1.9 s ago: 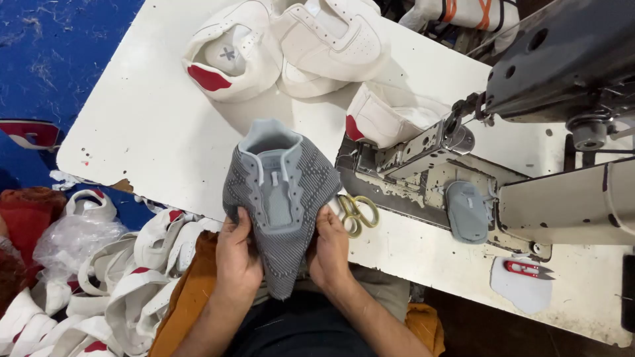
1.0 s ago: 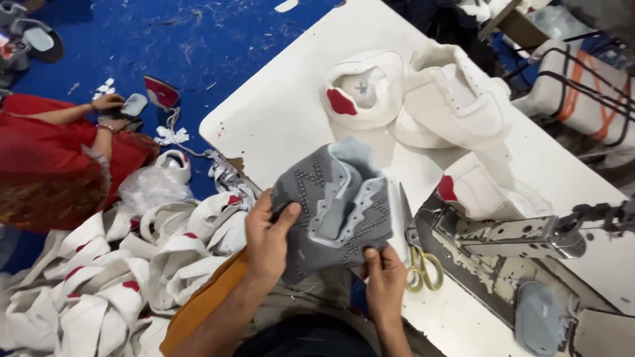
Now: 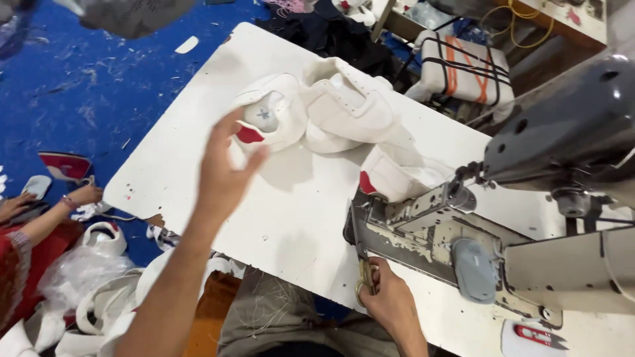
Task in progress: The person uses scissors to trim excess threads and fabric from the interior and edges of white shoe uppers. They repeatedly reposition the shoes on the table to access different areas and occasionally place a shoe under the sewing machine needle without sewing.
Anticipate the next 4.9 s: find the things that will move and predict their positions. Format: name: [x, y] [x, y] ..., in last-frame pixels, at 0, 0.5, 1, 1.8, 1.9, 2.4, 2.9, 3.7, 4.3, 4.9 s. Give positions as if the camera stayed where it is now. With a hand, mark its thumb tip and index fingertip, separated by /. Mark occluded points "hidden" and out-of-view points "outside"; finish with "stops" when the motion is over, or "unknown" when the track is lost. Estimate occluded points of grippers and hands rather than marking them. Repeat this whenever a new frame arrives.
brass-handled scissors: [362, 260] [358, 262] [318, 268] [283, 242] [277, 223] [269, 250] [329, 285] [355, 273] [361, 256] [367, 262]
white shoe upper with red heel tab: [268, 114] [266, 160] [227, 199] [211, 213] [213, 217] [179, 225] [212, 252] [272, 221] [259, 215] [267, 222]
left hand: [267, 152]/[239, 110] [276, 209]/[267, 194] [235, 252]/[232, 236] [201, 253]/[179, 236] [193, 254]/[174, 239] [135, 239]/[122, 231] [186, 232]/[189, 225] [268, 258]/[282, 245] [305, 263]/[297, 235] [307, 262]/[301, 247]
right hand: [361, 288]/[370, 263] [356, 290]/[367, 272] [322, 279]/[309, 283] [297, 241]/[273, 257] [289, 220]/[271, 233] [283, 252]/[260, 266] [326, 317]/[324, 306] [345, 297]/[356, 286] [366, 293]/[376, 259] [375, 290]/[382, 276]

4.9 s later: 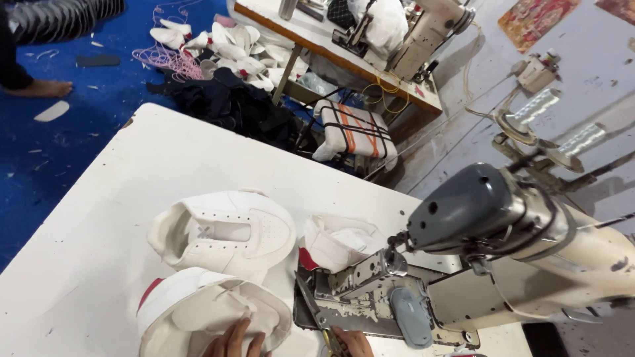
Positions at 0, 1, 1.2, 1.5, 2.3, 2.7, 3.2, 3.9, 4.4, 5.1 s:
brass-handled scissors: [320, 319] [327, 330] [327, 333] [326, 336] [321, 353] outside outside outside outside outside
white shoe upper with red heel tab: [213, 315] [225, 331] [228, 334] [233, 329] [231, 346] [223, 347] [219, 351] [215, 348] [214, 349] outside
right hand: [334, 346]/[337, 328] [346, 351]/[345, 338] unknown

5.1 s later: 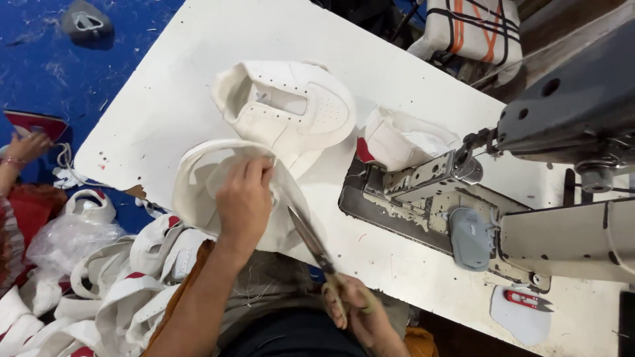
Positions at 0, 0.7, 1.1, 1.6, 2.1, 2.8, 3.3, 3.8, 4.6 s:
brass-handled scissors: [325, 266] [341, 236] [327, 233] [324, 230] [313, 263] [308, 262] [334, 266] [335, 253] [335, 258]
white shoe upper with red heel tab: [241, 193] [246, 200] [243, 201] [260, 218] [276, 206] [281, 211] [290, 191] [293, 194] [286, 196]
left hand: [271, 171]/[268, 165] [193, 203]/[176, 194] [215, 232]/[193, 214] [209, 208]/[214, 190] [260, 209]/[262, 191] [241, 208]/[238, 203] [281, 194]/[275, 175] [250, 247]/[263, 230] [269, 259]/[255, 204]
right hand: [348, 280]/[329, 290] [358, 260]/[345, 257] [325, 265]/[339, 258] [317, 264]/[334, 256] [315, 288]/[324, 290] [314, 286]/[320, 290] [333, 288]/[340, 291] [336, 277]/[336, 286] [328, 290]/[341, 288]

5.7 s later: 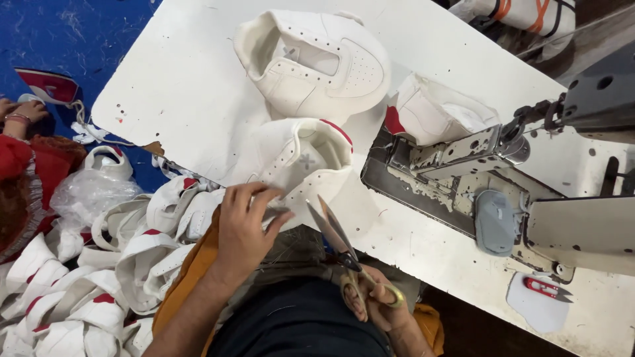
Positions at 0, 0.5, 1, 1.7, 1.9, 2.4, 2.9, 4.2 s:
brass-handled scissors: [348, 260] [329, 256] [329, 255] [312, 243] [313, 243] [326, 224] [402, 281] [357, 258]
white shoe upper with red heel tab: [296, 171] [295, 170] [294, 173] [292, 175] [294, 176] [290, 185] [320, 169] [322, 185]
left hand: [292, 216]/[277, 194] [269, 198]/[271, 193] [273, 198]/[270, 195] [250, 188]/[249, 191] [218, 187]/[218, 190] [233, 219]/[211, 204] [289, 236]/[313, 225] [299, 225]/[306, 204]
right hand: [382, 282]/[342, 272] [367, 266]/[339, 279] [364, 263]/[341, 280] [350, 252]/[322, 267] [347, 258]/[322, 270] [354, 253]/[325, 254] [405, 319]/[375, 288] [363, 284]/[360, 272]

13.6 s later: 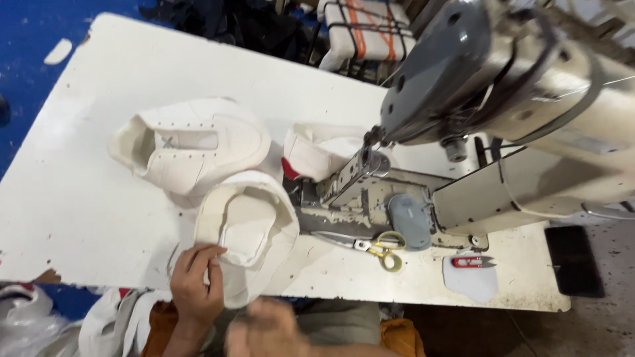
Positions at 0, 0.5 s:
left hand: [212, 259]/[220, 250] [243, 273]/[227, 241]
right hand: [285, 319]/[270, 321] [393, 259]/[389, 240]

